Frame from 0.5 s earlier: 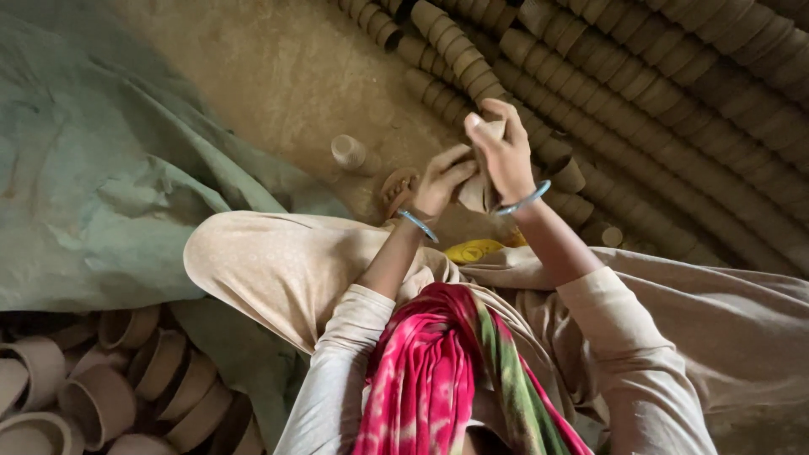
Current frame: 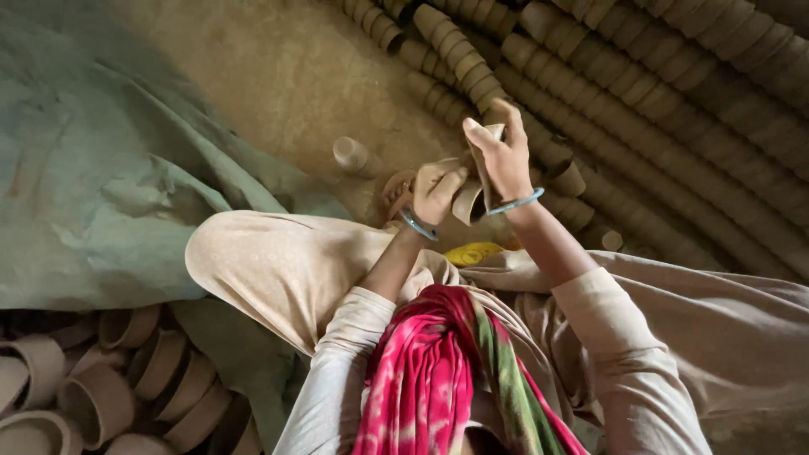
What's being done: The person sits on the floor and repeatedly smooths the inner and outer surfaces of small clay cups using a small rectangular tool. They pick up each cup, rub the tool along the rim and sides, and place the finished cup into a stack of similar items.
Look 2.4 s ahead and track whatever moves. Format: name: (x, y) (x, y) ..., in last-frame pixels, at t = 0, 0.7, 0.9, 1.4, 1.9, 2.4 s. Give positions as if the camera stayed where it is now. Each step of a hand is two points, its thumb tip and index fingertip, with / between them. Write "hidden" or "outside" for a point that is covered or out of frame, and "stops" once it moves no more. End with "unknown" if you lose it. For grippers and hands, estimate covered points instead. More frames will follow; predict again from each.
small clay cup: (468, 202) (449, 193) (448, 196) (454, 183) (461, 189) (324, 137)
small rectangular smoothing tool: (487, 164) (476, 172) (473, 174) (466, 178) (487, 210) hidden
left hand: (460, 170)/(460, 183) (455, 176)/(459, 155) (457, 171)/(456, 161) (442, 158)/(446, 167) (439, 158)/(461, 168) (343, 128)/(326, 116)
right hand: (468, 121)/(489, 96) (431, 212)/(430, 154) (436, 199)/(435, 152) (450, 141)/(448, 127) (466, 158)/(457, 158) (537, 171)/(564, 151)

